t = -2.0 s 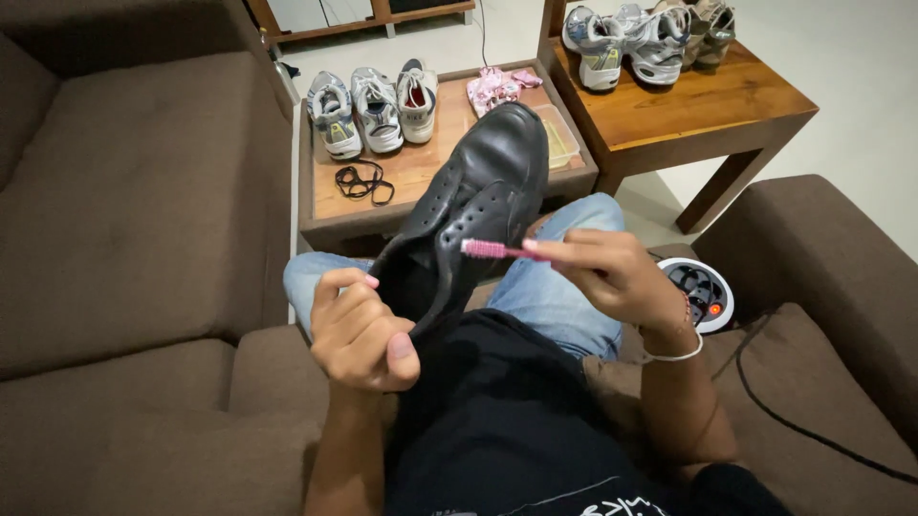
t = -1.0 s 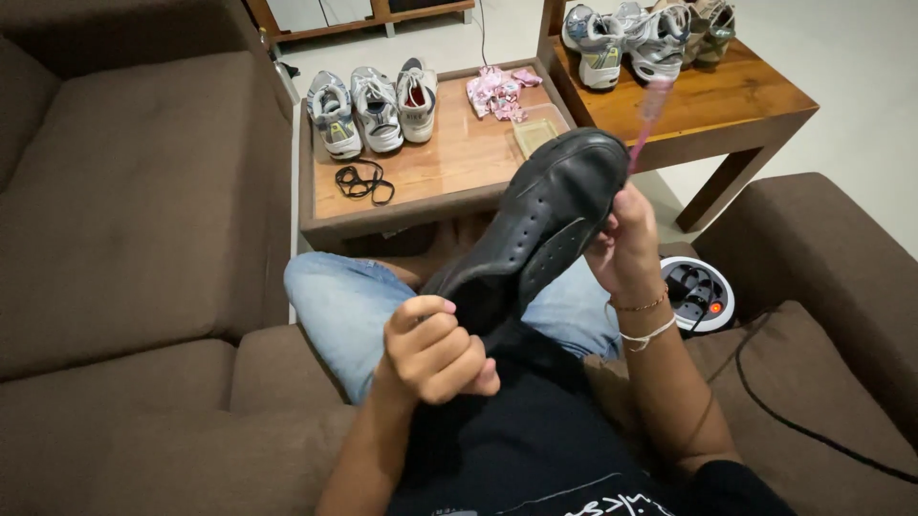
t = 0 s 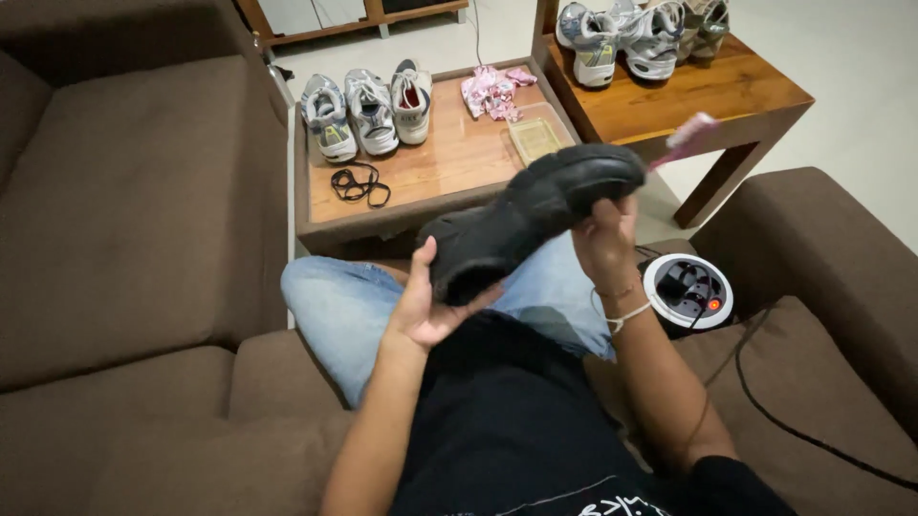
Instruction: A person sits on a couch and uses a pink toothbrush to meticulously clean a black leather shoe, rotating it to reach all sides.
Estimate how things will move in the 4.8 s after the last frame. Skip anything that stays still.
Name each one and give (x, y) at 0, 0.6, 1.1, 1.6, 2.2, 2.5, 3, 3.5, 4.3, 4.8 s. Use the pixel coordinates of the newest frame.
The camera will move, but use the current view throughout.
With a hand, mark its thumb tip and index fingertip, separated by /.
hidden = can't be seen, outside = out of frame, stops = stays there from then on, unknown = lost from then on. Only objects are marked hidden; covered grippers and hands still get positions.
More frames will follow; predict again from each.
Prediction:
black leather shoe: (528, 215) (395, 187) (409, 195) (402, 190) (409, 187) (418, 192) (420, 194) stops
pink toothbrush: (663, 158) (560, 138) (554, 146) (469, 218) (483, 196) (503, 177) (499, 192) (459, 254) (457, 262) (492, 200)
left hand: (429, 232)/(481, 252) (337, 240)/(356, 222) (362, 244)/(373, 221) (346, 258)/(368, 223) (355, 268)/(339, 210) (357, 273)/(348, 208) (363, 271)/(345, 208) (359, 265)/(347, 207) (385, 278)/(350, 211) (383, 278)/(345, 212)
right hand: (593, 194)/(599, 175) (559, 166)/(556, 141) (542, 171)/(545, 139) (526, 235)/(484, 225) (522, 232)/(487, 214) (545, 208)/(515, 182) (542, 216)/(514, 192) (514, 248)/(471, 246) (509, 259)/(467, 255) (533, 227)/(498, 204)

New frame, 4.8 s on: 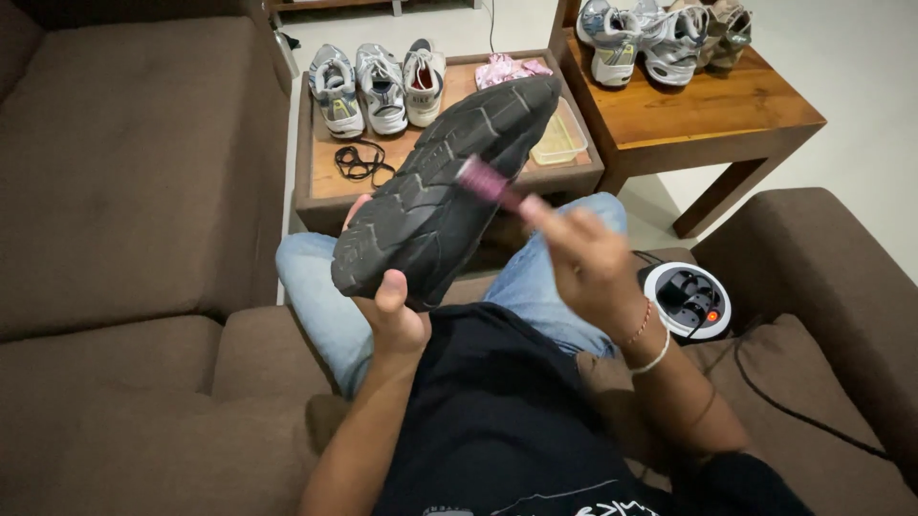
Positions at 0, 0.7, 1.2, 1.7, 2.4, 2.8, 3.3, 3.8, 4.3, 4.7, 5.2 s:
pink toothbrush: (512, 199) (476, 247) (493, 238) (501, 237) (550, 168) (510, 226) (536, 188) (529, 187) (519, 225) (582, 155) (553, 173)
left hand: (392, 272)/(354, 199) (348, 263)/(353, 197) (336, 259)/(355, 202) (349, 269)/(355, 195) (349, 276)/(356, 199) (380, 283)/(354, 202) (384, 285)/(356, 202) (342, 266)/(352, 205) (339, 260)/(367, 207) (344, 261)/(385, 209) (345, 264)/(377, 213)
right hand: (552, 230)/(520, 204) (527, 255)/(489, 241) (543, 244)/(509, 234) (551, 241)/(514, 229) (582, 211)/(567, 177) (553, 242)/(521, 220) (572, 220)/(549, 187) (571, 220)/(544, 191) (569, 227)/(544, 208) (608, 199)/(595, 162) (594, 208)/(571, 177)

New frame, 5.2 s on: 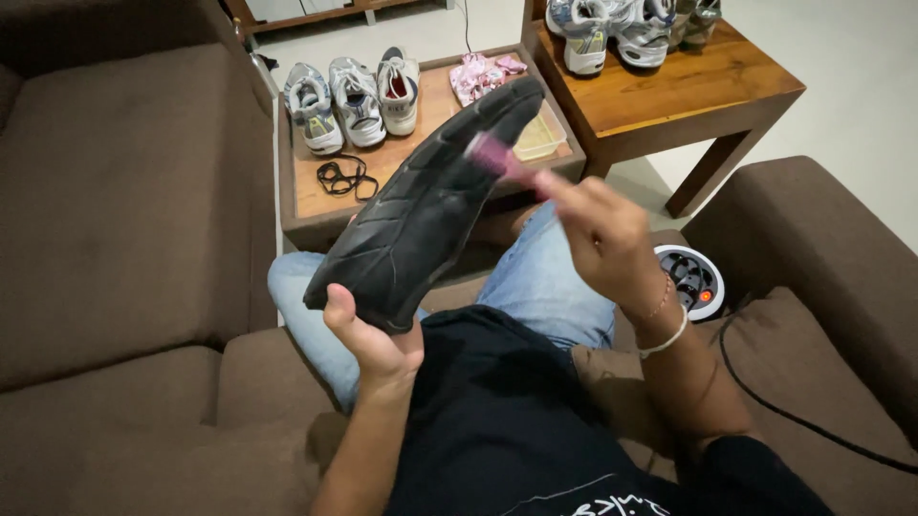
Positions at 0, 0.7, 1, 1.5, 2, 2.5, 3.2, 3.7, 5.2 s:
pink toothbrush: (521, 172) (458, 265) (464, 256) (461, 273) (478, 231) (495, 202) (495, 214) (534, 158) (464, 275)
left hand: (322, 281)/(353, 227) (338, 274)/(353, 216) (346, 285)/(337, 215) (350, 292)/(328, 221) (359, 301)/(333, 221) (391, 316)/(335, 225) (391, 317)/(335, 226) (347, 292)/(339, 217) (344, 294)/(336, 222)
right hand: (566, 203)/(538, 174) (515, 261)/(472, 256) (525, 255)/(483, 244) (521, 271)/(473, 264) (530, 243)/(490, 226) (546, 225)/(512, 201) (543, 231)/(510, 214) (570, 195)/(545, 162) (525, 262)/(477, 265)

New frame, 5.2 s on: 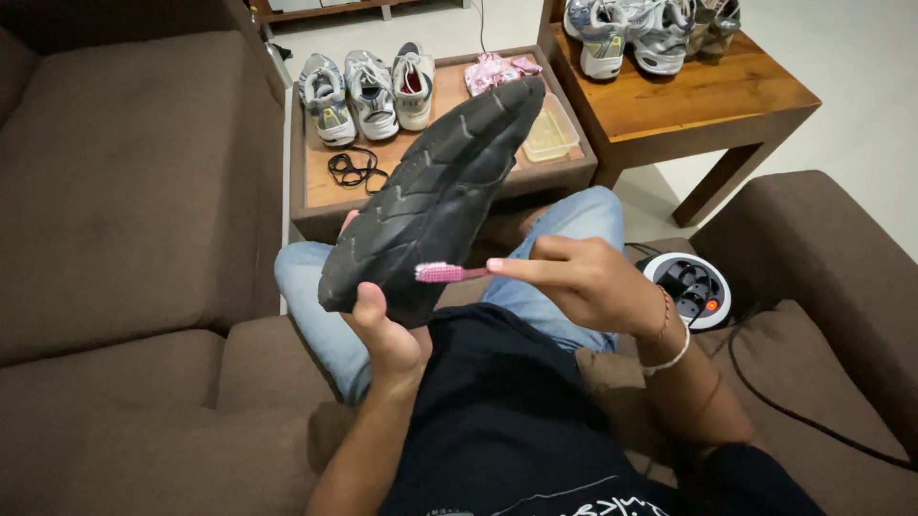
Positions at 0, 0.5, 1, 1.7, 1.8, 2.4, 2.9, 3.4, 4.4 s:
black leather shoe: (430, 201) (433, 198) (442, 203) (438, 200) (439, 199) (442, 202) (436, 196) (431, 191) (454, 185)
pink toothbrush: (475, 272) (517, 212) (557, 154) (509, 230) (538, 164) (563, 148) (531, 171) (498, 229) (511, 171)
left hand: (355, 286)/(348, 215) (334, 269)/(361, 215) (344, 263)/(379, 220) (344, 262)/(377, 218) (348, 264)/(381, 222) (349, 264)/(384, 221) (345, 261)/(379, 220) (342, 258)/(376, 216) (402, 201)/(431, 208)
right hand: (535, 262)/(489, 263) (564, 225)/(532, 211) (593, 193)/(569, 161) (549, 232)/(520, 222) (574, 200)/(552, 170) (587, 189)/(571, 153) (567, 205)/(547, 175) (539, 234)/(508, 217) (522, 184)/(516, 189)

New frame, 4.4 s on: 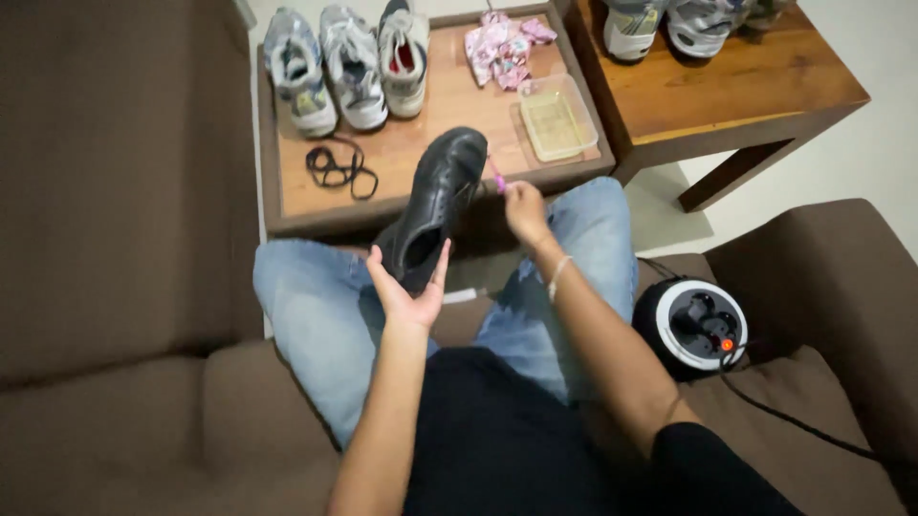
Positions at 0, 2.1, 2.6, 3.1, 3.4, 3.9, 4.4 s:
black leather shoe: (435, 205) (398, 200) (404, 178) (406, 178) (412, 174) (410, 175) (435, 141)
pink toothbrush: (498, 176) (483, 150) (483, 150) (479, 152) (556, 131) (555, 133) (542, 110)
left hand: (375, 238)/(410, 237) (371, 256)/(441, 263) (406, 238)/(389, 228) (435, 227)/(412, 224) (434, 219)/(416, 225) (437, 223)/(415, 211) (432, 175)/(417, 184)

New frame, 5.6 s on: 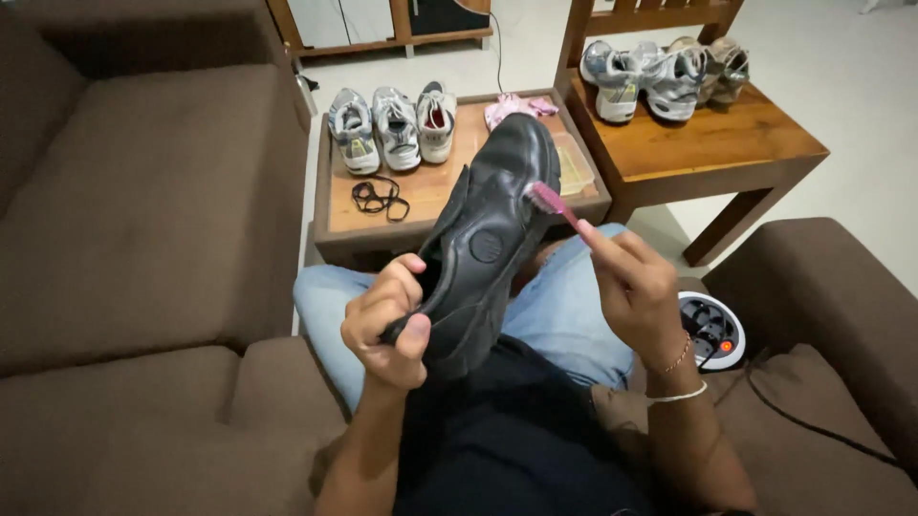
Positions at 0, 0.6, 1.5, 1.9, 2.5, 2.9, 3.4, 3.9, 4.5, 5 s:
pink toothbrush: (569, 216) (569, 211) (568, 227) (559, 228) (584, 210) (560, 253) (582, 216) (568, 264) (543, 264) (579, 215)
left hand: (425, 309)/(414, 337) (413, 303)/(408, 332) (407, 303)/(401, 328) (409, 318)/(402, 340) (421, 320)/(411, 342) (433, 318)/(418, 340) (425, 323)/(410, 343) (428, 324)/(418, 346) (429, 326)/(416, 347) (410, 327)/(403, 346)
right hand: (597, 255)/(569, 230) (592, 245)/(570, 223) (600, 251)/(572, 236) (588, 262)/(562, 246) (607, 251)/(585, 228) (595, 268)/(573, 249) (607, 253)/(589, 231) (603, 266)/(576, 254) (587, 268)/(557, 257) (603, 253)/(581, 233)

